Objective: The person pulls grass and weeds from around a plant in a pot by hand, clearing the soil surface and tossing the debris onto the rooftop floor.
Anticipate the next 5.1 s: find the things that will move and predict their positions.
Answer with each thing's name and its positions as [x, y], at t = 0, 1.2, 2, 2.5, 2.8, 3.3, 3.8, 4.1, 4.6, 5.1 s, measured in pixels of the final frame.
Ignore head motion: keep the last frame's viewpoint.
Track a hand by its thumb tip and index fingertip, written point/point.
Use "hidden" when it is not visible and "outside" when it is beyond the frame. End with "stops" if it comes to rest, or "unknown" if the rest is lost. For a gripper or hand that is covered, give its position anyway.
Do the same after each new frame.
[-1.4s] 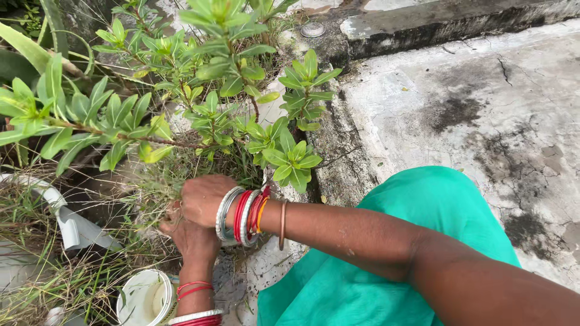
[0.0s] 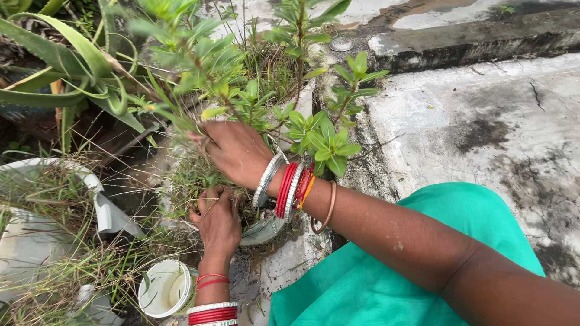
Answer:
left hand: [236, 203]/[232, 193] [206, 185]/[196, 180] [231, 225]/[229, 203] [230, 197]/[225, 184] [226, 193]/[218, 183] [206, 200]/[205, 185] [220, 192]/[214, 173] [224, 191]/[222, 180] [231, 190]/[230, 180] [226, 173]/[214, 170]
right hand: [210, 152]/[218, 152] [232, 192]/[228, 183] [219, 176]/[222, 172] [219, 167]/[212, 158] [217, 166]/[213, 150] [234, 220]/[218, 173] [225, 187]/[222, 177] [240, 172]/[244, 170] [242, 160]/[243, 165] [220, 163]/[217, 154]

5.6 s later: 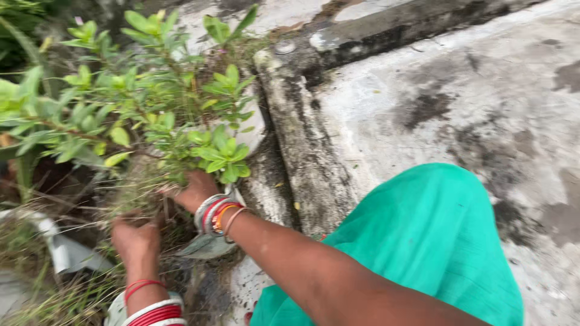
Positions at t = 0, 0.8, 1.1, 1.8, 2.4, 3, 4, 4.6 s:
left hand: [160, 216]/[140, 212] [190, 222]/[169, 213] [204, 209]/[199, 203] [204, 209]/[193, 202] [190, 218]/[188, 222] [206, 210]/[204, 205] [210, 215]/[208, 206] [249, 203]/[241, 186]
right hand: [163, 191]/[170, 176] [189, 210]/[189, 196] [196, 196]/[195, 179] [208, 191]/[212, 183] [222, 179]/[231, 165] [232, 168]/[228, 170] [266, 150]/[272, 148] [243, 183]/[243, 180]

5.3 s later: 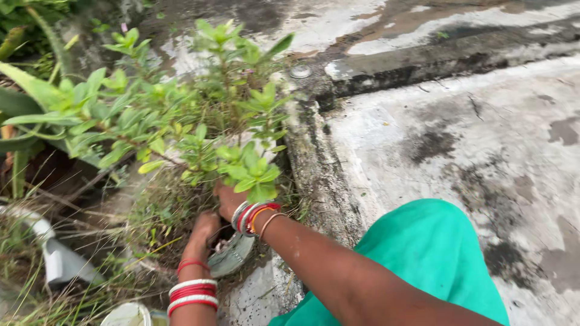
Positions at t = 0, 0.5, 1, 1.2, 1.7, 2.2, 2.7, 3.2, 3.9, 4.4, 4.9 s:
left hand: [219, 212]/[222, 214] [191, 185]/[189, 194] [198, 191]/[207, 192] [197, 192]/[207, 196] [191, 192]/[199, 199] [197, 195]/[208, 198] [229, 200]/[226, 211] [219, 194]/[218, 205] [198, 163]/[207, 174] [168, 138]/[178, 133] [214, 148]/[225, 141]
right hand: [227, 206]/[220, 193] [216, 207]/[212, 190] [189, 195]/[191, 193] [183, 192]/[183, 190] [213, 209]/[216, 197] [220, 210]/[224, 194] [231, 178]/[233, 168] [232, 186]/[238, 179] [221, 196]/[222, 192] [217, 152]/[222, 155] [203, 173]/[229, 149]

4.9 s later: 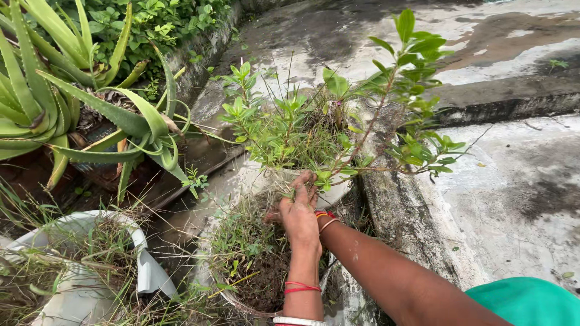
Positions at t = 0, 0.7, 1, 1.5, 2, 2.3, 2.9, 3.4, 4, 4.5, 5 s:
left hand: [298, 183]/[307, 175] [238, 189]/[255, 195] [282, 237]/[292, 242] [297, 245]/[293, 246] [313, 236]/[303, 236] [308, 238]/[305, 247] [313, 244]/[306, 251] [321, 249]/[318, 240] [317, 246]/[314, 255] [294, 244]/[293, 257] [320, 255]/[312, 250]
right hand: [276, 202]/[303, 179] [280, 182]/[275, 177] [300, 210]/[286, 198] [292, 199]/[283, 187] [289, 213]/[280, 202] [288, 216]/[280, 204] [292, 219]/[285, 207] [284, 223]/[279, 210] [286, 225]/[283, 212] [275, 190]/[271, 180] [308, 236]/[305, 227]

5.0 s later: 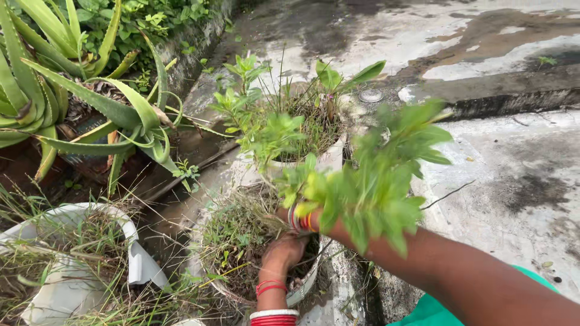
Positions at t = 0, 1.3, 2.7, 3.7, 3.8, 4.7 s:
handful of pulled weeds: [276, 217] [266, 190] hidden hidden hidden hidden
left hand: [310, 239]/[303, 234] [263, 189]/[276, 184] [70, 196]/[90, 185] outside outside [68, 249]/[92, 234]
right hand: [299, 221]/[297, 211] [277, 190]/[282, 190] [61, 149]/[68, 131] outside outside [41, 284]/[85, 216]

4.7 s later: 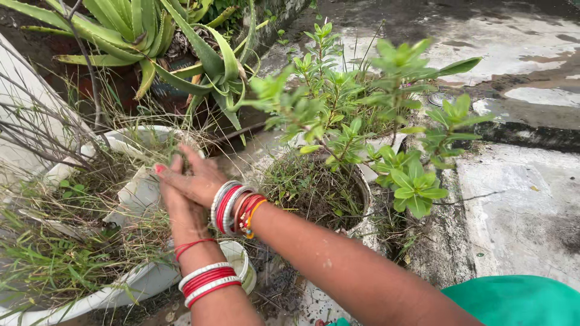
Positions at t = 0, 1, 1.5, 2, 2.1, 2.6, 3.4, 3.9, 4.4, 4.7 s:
white pot with leafy plant: [317, 194] [317, 194] [317, 194] [317, 194] [317, 194] [317, 194] [317, 194] [312, 198] [305, 214] [291, 214]
clump of long dry grass: [295, 177] [222, 98] [250, 103] [307, 3] [270, 25] [142, 99] hidden hidden hidden hidden
left hand: [166, 163]/[181, 158] [163, 127]/[194, 127] [213, 136]/[217, 146] [228, 142]/[230, 152] [224, 147]/[225, 156] [22, 176]/[16, 154] [255, 173]/[255, 174] [259, 208]/[251, 200] [265, 239]/[247, 237] [254, 244]/[237, 246]
right hand: [159, 176]/[189, 139] [219, 107]/[218, 110] [257, 113]/[259, 122] outside outside [135, 116]/[165, 128] [300, 203]/[304, 193] [295, 242]/[305, 238] [320, 264]/[322, 257] [321, 252]/[327, 243]

